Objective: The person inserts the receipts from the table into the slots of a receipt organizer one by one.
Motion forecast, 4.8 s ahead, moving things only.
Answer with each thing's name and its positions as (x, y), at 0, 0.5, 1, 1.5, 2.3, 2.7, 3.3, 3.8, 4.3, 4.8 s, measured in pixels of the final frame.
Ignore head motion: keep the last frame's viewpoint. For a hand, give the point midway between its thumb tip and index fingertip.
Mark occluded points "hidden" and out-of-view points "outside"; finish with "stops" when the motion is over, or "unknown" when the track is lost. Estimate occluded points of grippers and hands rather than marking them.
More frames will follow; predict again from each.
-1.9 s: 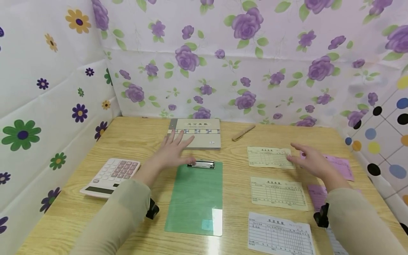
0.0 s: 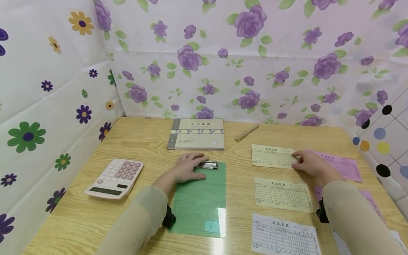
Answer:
green clipboard: (200, 198) (200, 198) (200, 198) (200, 198) (204, 198) (206, 199) (208, 201) (210, 202) stops
yellow receipt: (274, 157) (275, 157) (279, 158) (279, 159) (265, 160) (258, 162) (237, 177) (214, 193) (205, 191) (199, 190)
right hand: (286, 159) (288, 156) (292, 154) (291, 152) (278, 151) (271, 152) (248, 162) (226, 176) (217, 178) (212, 176)

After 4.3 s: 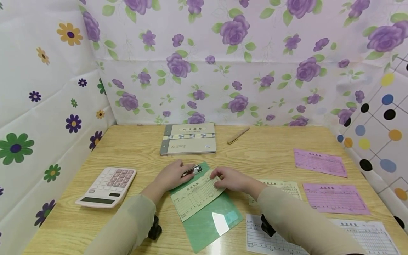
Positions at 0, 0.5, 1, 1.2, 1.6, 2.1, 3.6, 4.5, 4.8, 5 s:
yellow receipt: (198, 194) (193, 193) (191, 190) (191, 189) (193, 189) (189, 185) (191, 183) stops
right hand: (210, 180) (204, 179) (202, 178) (202, 177) (205, 176) (201, 173) (278, 182) (282, 181) (284, 186) (283, 185)

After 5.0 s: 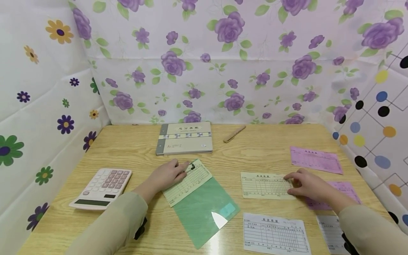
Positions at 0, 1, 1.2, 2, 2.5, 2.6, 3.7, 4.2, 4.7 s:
green clipboard: (200, 203) (200, 203) (200, 202) (200, 202) (198, 209) (200, 212) (201, 204) stops
yellow receipt: (268, 186) (268, 180) (266, 179) (246, 167) (215, 182) (209, 185) (188, 190) (186, 185) (185, 184)
right hand: (280, 184) (280, 173) (280, 171) (258, 155) (226, 164) (220, 167) (199, 176) (199, 173) (197, 170)

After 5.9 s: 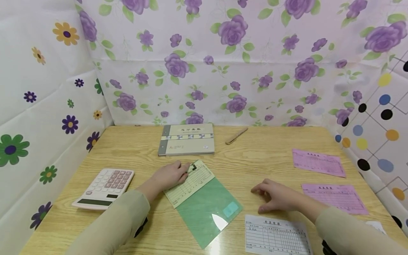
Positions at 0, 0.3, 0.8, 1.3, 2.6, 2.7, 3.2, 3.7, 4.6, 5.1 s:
white receipt: (277, 236) (278, 236) (279, 226) (278, 215) (273, 197) (273, 197) (273, 195) (271, 197) (273, 189) (249, 176)
right hand: (250, 198) (259, 206) (261, 198) (265, 190) (286, 194) (285, 193) (284, 193) (283, 187) (279, 170) (257, 157)

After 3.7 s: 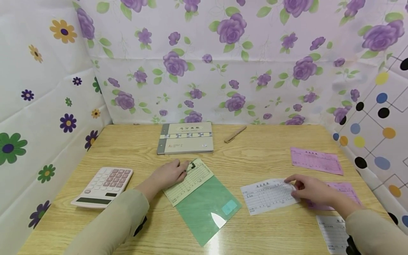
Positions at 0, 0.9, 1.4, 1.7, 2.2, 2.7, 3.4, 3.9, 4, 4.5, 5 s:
white receipt: (270, 196) (271, 187) (248, 174) (222, 179) (197, 186) (189, 188) (187, 184) stops
right hand: (282, 186) (277, 168) (255, 156) (230, 159) (207, 168) (200, 173) (196, 170) (201, 167) (206, 166) (248, 159) (287, 157)

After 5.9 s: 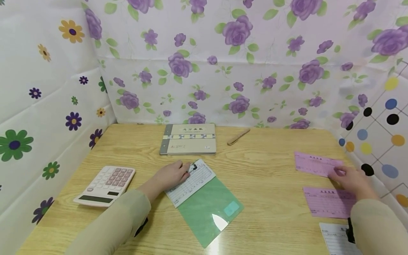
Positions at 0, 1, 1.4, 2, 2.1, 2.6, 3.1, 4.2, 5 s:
pink receipt: (319, 165) (295, 166) (291, 166) (282, 167) (278, 166) (265, 166) (255, 158) (207, 182) (189, 191)
right hand: (326, 168) (306, 168) (303, 168) (292, 163) (289, 162) (276, 161) (268, 151) (220, 168) (203, 176)

